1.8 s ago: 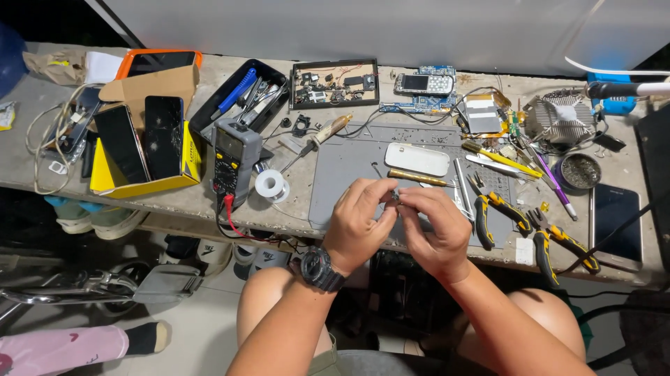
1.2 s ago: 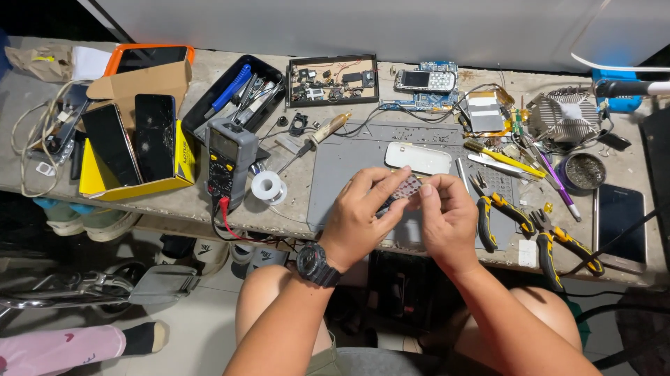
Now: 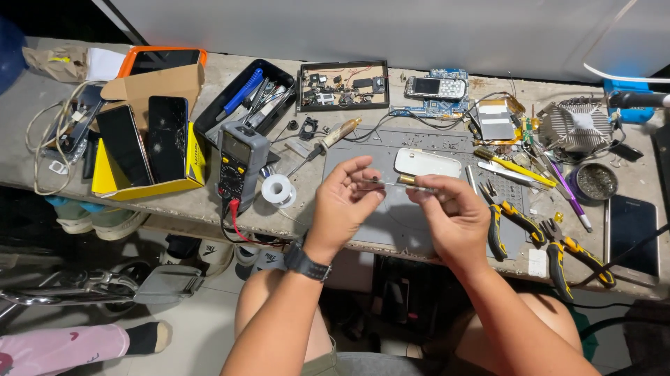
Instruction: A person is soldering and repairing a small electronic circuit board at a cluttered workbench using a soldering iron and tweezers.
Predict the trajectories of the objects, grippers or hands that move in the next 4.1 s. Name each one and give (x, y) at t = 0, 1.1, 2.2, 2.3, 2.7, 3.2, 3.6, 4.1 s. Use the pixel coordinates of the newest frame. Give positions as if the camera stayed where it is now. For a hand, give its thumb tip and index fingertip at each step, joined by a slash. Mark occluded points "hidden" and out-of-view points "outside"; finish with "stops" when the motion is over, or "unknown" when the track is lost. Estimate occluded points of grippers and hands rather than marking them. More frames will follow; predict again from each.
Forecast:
small blue phone circuit board: (401, 186) (376, 186) (381, 188) (380, 187) (380, 189) (378, 185) (362, 190) (387, 196)
metal tweezers: (461, 211) (461, 211) (461, 211) (461, 211) (461, 211) (461, 211) (461, 211) (447, 201)
metal shield plate with white label: hidden (378, 186) (382, 188) (382, 187) (380, 185) (378, 181) (363, 186) (387, 194)
left hand: (382, 194)/(369, 159) (369, 188)/(359, 146) (369, 179)/(362, 152) (368, 179)/(362, 153) (368, 180)/(361, 156) (376, 187)/(369, 155) (359, 184)/(370, 161) (399, 211)/(395, 169)
right hand: (414, 192)/(423, 181) (399, 209)/(396, 204) (396, 208)/(398, 203) (395, 208)/(397, 203) (393, 208)/(396, 203) (387, 214)/(386, 204) (468, 189)/(463, 181) (455, 212)/(450, 196)

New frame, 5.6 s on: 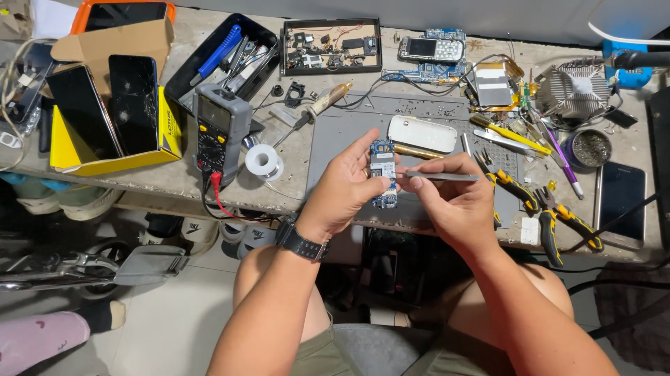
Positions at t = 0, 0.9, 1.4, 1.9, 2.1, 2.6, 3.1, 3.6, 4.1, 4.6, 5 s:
small blue phone circuit board: (383, 173) (387, 175) (395, 163) (410, 159) (408, 159) (395, 162) (394, 169) stops
metal tweezers: (440, 176) (471, 165) hidden hidden hidden hidden (463, 161) (457, 164) (454, 164) stops
metal shield plate with white label: (383, 169) (386, 169) (396, 166) (400, 165) (402, 164) (407, 163) (421, 159) stops
left hand: (391, 189)/(376, 133) (393, 187)/(384, 129) (386, 183)/(387, 124) (393, 188)/(407, 131) (392, 187)/(402, 129) (384, 181)/(388, 128) (394, 182)/(385, 129) (396, 182)/(391, 132) (393, 181)/(388, 130) (395, 183)/(395, 135) (392, 183)/(391, 136)
right hand: (410, 178)/(422, 169) (454, 161)/(459, 155) (400, 181)/(408, 158) (407, 178)/(412, 157) (409, 177)/(411, 156) (406, 175)/(414, 155) (427, 162)/(421, 160) (426, 164)/(430, 148) stops

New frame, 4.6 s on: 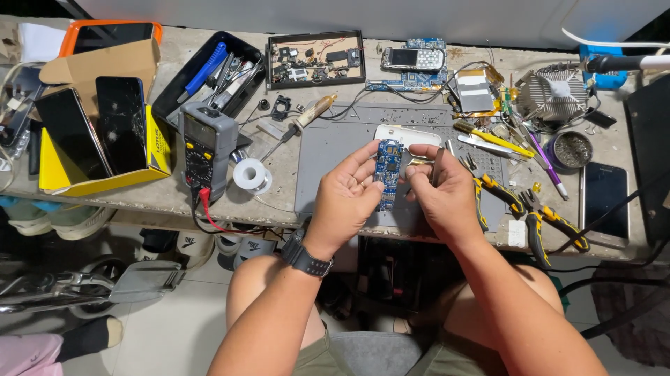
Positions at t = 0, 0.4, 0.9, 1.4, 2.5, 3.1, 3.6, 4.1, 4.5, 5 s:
small blue phone circuit board: (388, 173) (387, 174) (383, 174) (382, 173) (368, 171) (365, 170) (367, 173) (352, 163) (369, 169) (393, 181)
metal tweezers: (438, 166) (437, 166) (435, 167) (434, 167) (438, 178) (434, 179) (415, 182) (397, 184) hidden hidden
metal shield plate with white label: (405, 163) (404, 163) (403, 164) (402, 162) (399, 165) (398, 166) (527, 134) (525, 147) stops
left hand: (383, 187)/(381, 139) (381, 187)/(377, 140) (379, 187)/(374, 141) (380, 186)/(373, 138) (367, 168)/(366, 142) (366, 167)/(363, 141) (367, 174)/(364, 143) (353, 168)/(340, 132) (367, 174)/(358, 145) (393, 188)/(386, 159)
right hand: (411, 171)/(414, 148) (411, 171)/(412, 150) (409, 171)/(410, 150) (409, 168)/(409, 155) (412, 168)/(418, 156) (409, 171)/(415, 155) (533, 136)/(539, 118) (409, 190)/(404, 183) (394, 190)/(387, 176) (407, 186)/(407, 171)

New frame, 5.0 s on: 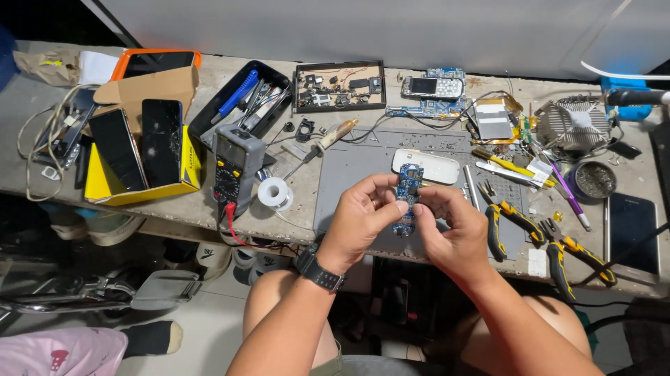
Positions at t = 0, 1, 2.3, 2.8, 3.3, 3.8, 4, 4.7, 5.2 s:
left hand: (407, 207)/(401, 178) (393, 192)/(394, 186) stops

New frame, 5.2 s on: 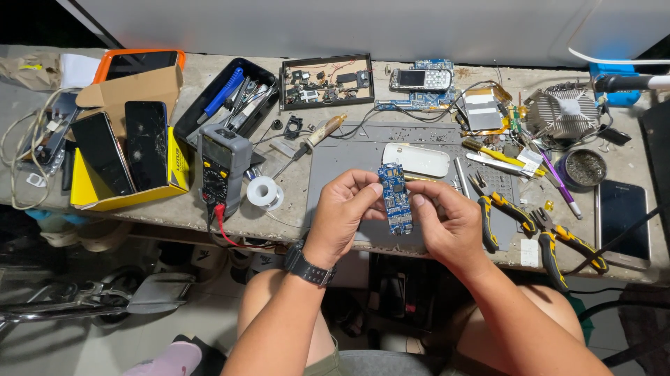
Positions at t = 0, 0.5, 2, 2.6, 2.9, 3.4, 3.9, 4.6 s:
small blue phone circuit board: (396, 198) (394, 197) (380, 182) (383, 185) (386, 195) (428, 200) (423, 322) hidden
left hand: (380, 186)/(380, 181) (380, 185)/(379, 180) (367, 176)/(388, 166) (376, 181)/(393, 169) (381, 199)/(391, 190) (362, 217)/(363, 196) (341, 214)/(340, 197) (356, 221)/(356, 206)
right hand: (419, 195)/(409, 188) (418, 198)/(411, 186) (403, 200)/(397, 193) (401, 203)/(396, 194) (400, 214)/(401, 199) (440, 221)/(441, 203) (439, 313)/(432, 310) (420, 272)/(412, 266)

